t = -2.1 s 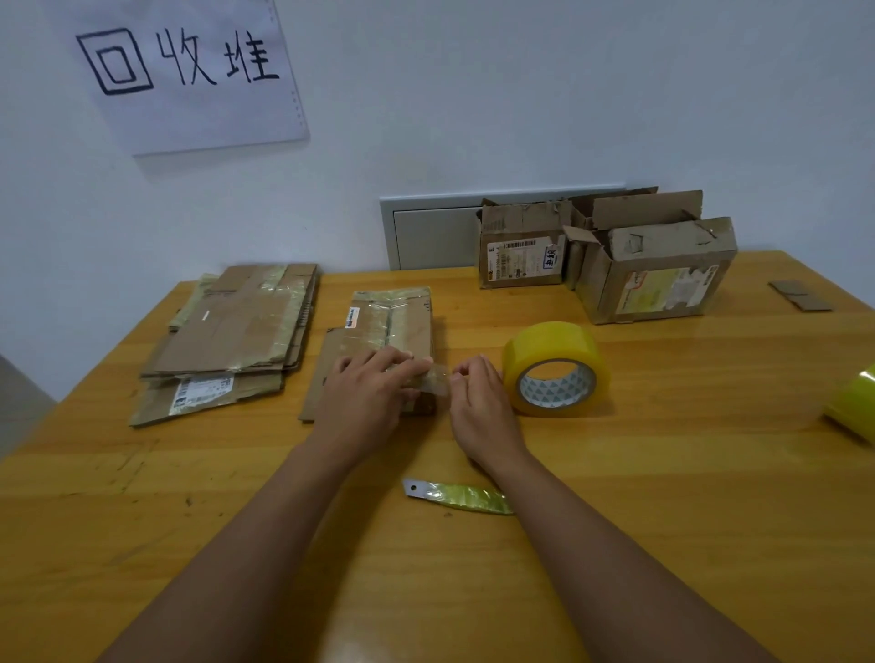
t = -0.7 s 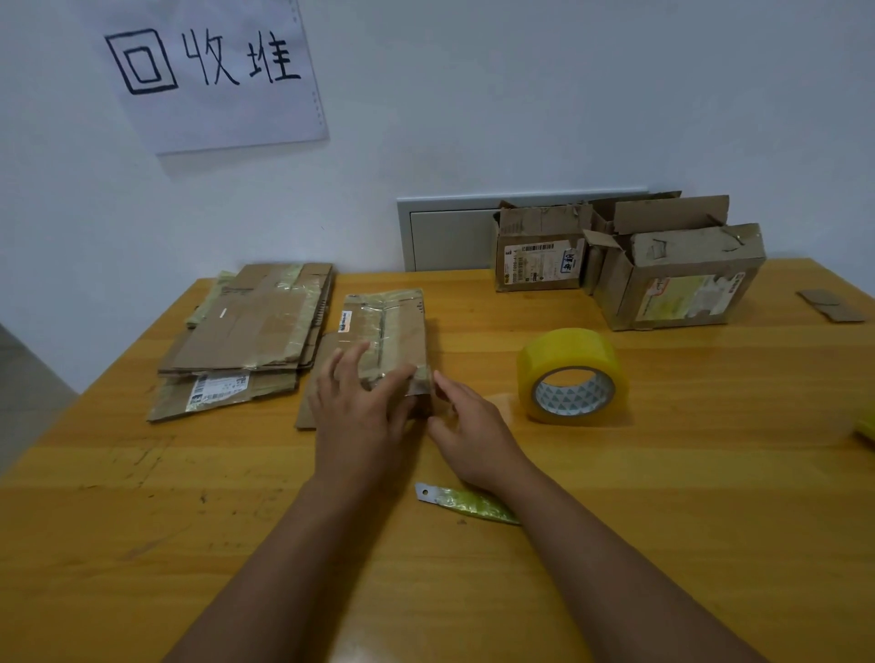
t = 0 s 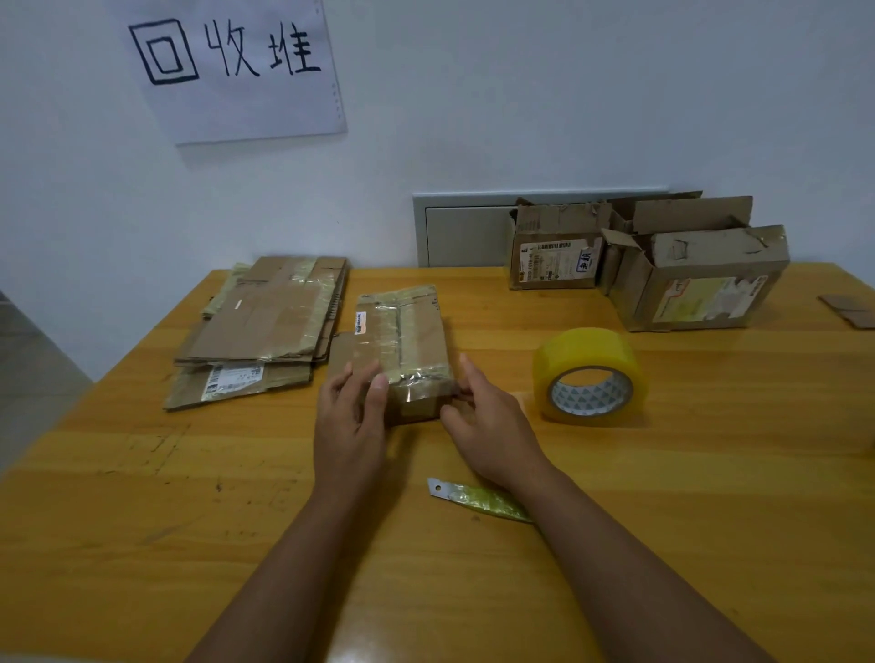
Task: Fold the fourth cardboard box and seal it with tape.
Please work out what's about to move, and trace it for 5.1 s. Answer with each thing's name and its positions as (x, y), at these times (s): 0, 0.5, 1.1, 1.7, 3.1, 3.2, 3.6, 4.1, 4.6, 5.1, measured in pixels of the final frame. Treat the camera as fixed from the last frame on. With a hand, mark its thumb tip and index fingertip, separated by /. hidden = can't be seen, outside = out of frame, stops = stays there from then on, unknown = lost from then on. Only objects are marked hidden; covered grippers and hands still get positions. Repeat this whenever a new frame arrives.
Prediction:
left hand: (380, 379)/(379, 359) (387, 388)/(396, 371) (386, 391)/(384, 375) (369, 395)/(380, 369) (426, 384)/(412, 379) (427, 385)/(413, 379) (428, 386)/(414, 379) (420, 386)/(411, 371) (386, 383)/(391, 374) (365, 365)/(328, 336)
right hand: (444, 405)/(456, 351) (429, 411)/(416, 362) (429, 384)/(426, 354) (433, 386)/(427, 362) (443, 405)/(440, 399) (446, 406)/(439, 398) (467, 399)/(447, 399) (442, 385)/(432, 363) (427, 385)/(424, 377) (408, 385)/(406, 372)

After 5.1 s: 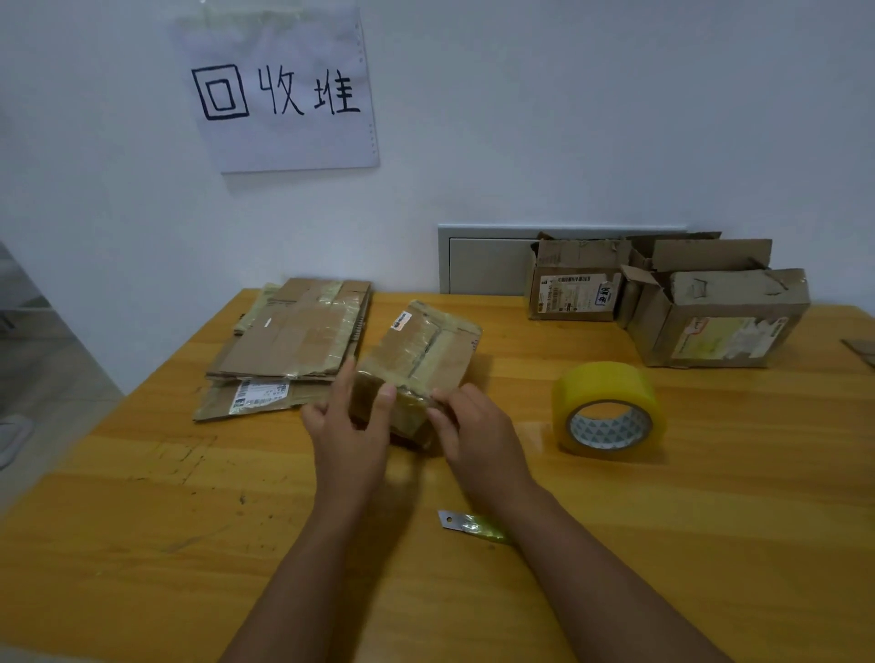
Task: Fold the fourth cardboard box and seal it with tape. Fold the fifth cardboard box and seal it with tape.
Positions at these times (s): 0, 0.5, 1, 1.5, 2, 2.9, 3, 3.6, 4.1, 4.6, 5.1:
small brown cardboard box with torn white label: (416, 369) (416, 348) (409, 348) (454, 258) (566, 258) (610, 291) (610, 255) (581, 240) (560, 316) (586, 314) (592, 314)
left hand: (390, 388)/(356, 359) (370, 385)/(341, 337) (317, 338)/(310, 327) (349, 296)/(350, 275) (458, 315)/(470, 275) (515, 289)/(511, 262) (492, 256)/(508, 235) (519, 275)/(503, 266) (510, 333)/(500, 327) (544, 327)/(527, 324) (526, 340)/(501, 311)
right hand: (430, 410)/(428, 397) (488, 318)/(497, 301) (506, 321)/(522, 352) (552, 297)/(550, 303) (670, 320)/(654, 293) (745, 284)/(700, 297) (770, 248)/(709, 260) (730, 225)/(659, 254) (669, 329)/(651, 324) (667, 418)/(666, 393) (673, 414)/(681, 396)

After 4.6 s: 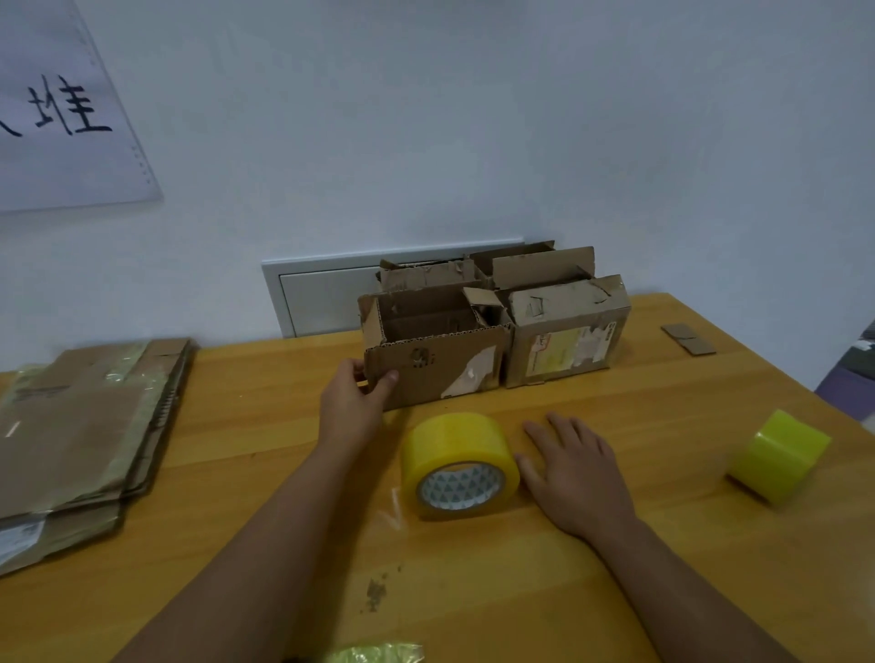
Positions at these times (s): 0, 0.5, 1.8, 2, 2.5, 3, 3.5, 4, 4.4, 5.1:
brown cardboard box with white shipping label and old tape: (68, 437) (68, 437) (48, 430) (40, 393) (124, 465) (193, 541) (180, 552) (164, 563) (195, 555) (205, 560)
left hand: (391, 370)/(373, 368) (369, 391)/(340, 359) (30, 485)/(46, 447) outside outside outside outside outside outside (4, 601)/outside
right hand: (524, 454)/(525, 417) (532, 443)/(538, 417) (81, 661)/(130, 560) (97, 646)/(135, 556) (225, 433)/(338, 347) (298, 485)/(299, 458) (236, 566)/(275, 479) (265, 524)/(246, 499) (278, 499)/(289, 454) (269, 498)/(269, 461)

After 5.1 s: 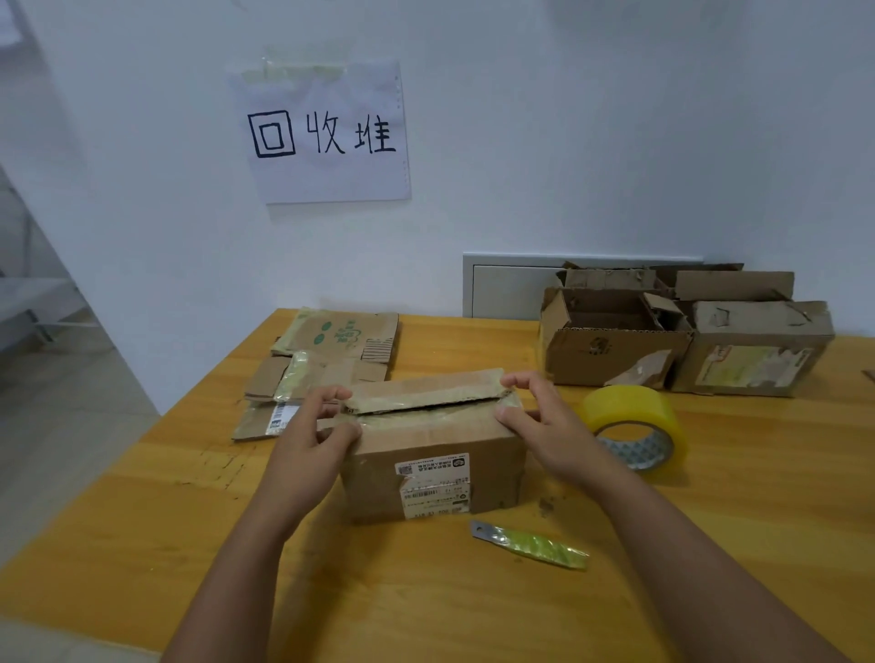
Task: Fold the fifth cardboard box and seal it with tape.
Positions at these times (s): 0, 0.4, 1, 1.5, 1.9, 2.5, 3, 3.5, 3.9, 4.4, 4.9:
brown cardboard box with white shipping label and old tape: (431, 446) (430, 449) (398, 448) (407, 473) (418, 467) (419, 468) (419, 468) (427, 458) stops
large roll of yellowish clear packing tape: (632, 432) (632, 432) (632, 432) (632, 432) (632, 432) (632, 432) (620, 437) (641, 428) (626, 435) (594, 433) (598, 435)
left hand: (356, 417)/(357, 391) (353, 421)/(350, 408) (325, 432)/(321, 418) (343, 469)/(346, 442) (405, 458)/(407, 420) (434, 467)/(424, 425) (456, 495)/(429, 422) (465, 491)/(442, 419) (469, 490)/(443, 418) (471, 492)/(446, 417) (457, 488)/(436, 415)
right hand: (495, 406)/(495, 383) (502, 402)/(499, 385) (459, 418)/(471, 389) (462, 448)/(458, 409) (470, 458)/(470, 430) (467, 478)/(471, 423) (563, 400)/(584, 375) (570, 423)/(588, 404) (589, 403)/(607, 398) (574, 390)/(565, 385) (561, 426)/(566, 395)

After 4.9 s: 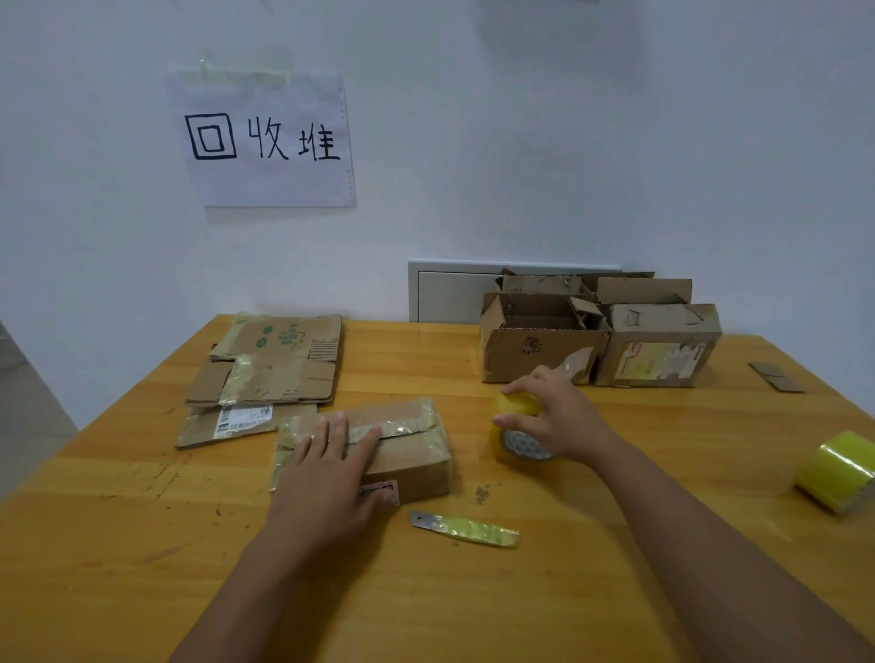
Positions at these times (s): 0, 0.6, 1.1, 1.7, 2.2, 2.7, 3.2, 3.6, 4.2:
brown cardboard box with white shipping label and old tape: (366, 451) (367, 451) (374, 448) (486, 446) stops
large roll of yellowish clear packing tape: (528, 425) (508, 408) (532, 329) (544, 358) (529, 382) (525, 393) (500, 392) (486, 393) (488, 391)
left hand: (397, 481)/(378, 413) (396, 481)/(372, 417) (399, 483)/(381, 419) (453, 382)/(489, 407) (443, 380)/(453, 396) (440, 385)/(443, 397) (386, 406)/(390, 415) (391, 418)/(394, 430) (427, 428)/(405, 400)
right hand: (493, 417)/(499, 389) (469, 395)/(479, 364) (493, 298)/(504, 267) (532, 329)/(530, 298) (524, 361)/(525, 324) (530, 374)/(526, 342) (503, 402)/(514, 345) (498, 402)/(514, 356) (493, 429)/(510, 393)

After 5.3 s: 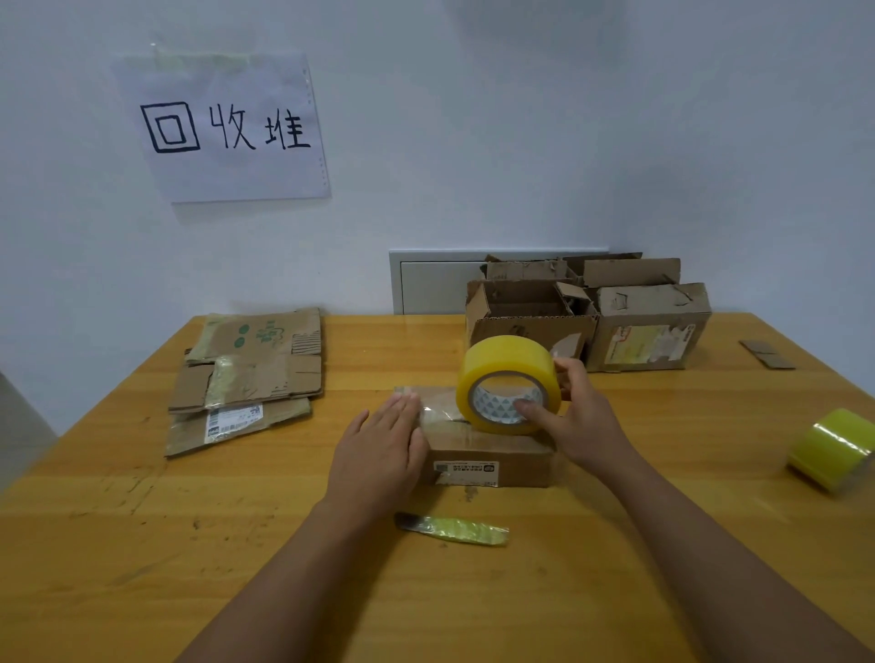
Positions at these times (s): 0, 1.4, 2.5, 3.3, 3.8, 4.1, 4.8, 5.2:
brown cardboard box with white shipping label and old tape: (472, 439) (445, 434) (445, 433) (447, 431) (445, 429) (445, 430) (442, 430) (388, 421)
large roll of yellowish clear packing tape: (509, 385) (488, 381) (499, 380) (531, 374) (520, 374) (579, 389) (574, 408) (590, 419)
left hand: (418, 429)/(417, 387) (444, 428)/(427, 397) (474, 440)/(451, 414) (482, 449)/(472, 404) (505, 452)/(483, 414) (506, 452)/(494, 403) (531, 445)/(518, 393) (475, 432)/(472, 384)
right hand: (516, 405)/(541, 367) (491, 401)/(520, 377) (506, 400)/(524, 381) (539, 393)/(555, 373) (529, 394)/(533, 383) (595, 402)/(598, 393) (574, 425)/(593, 417) (611, 429)/(632, 397)

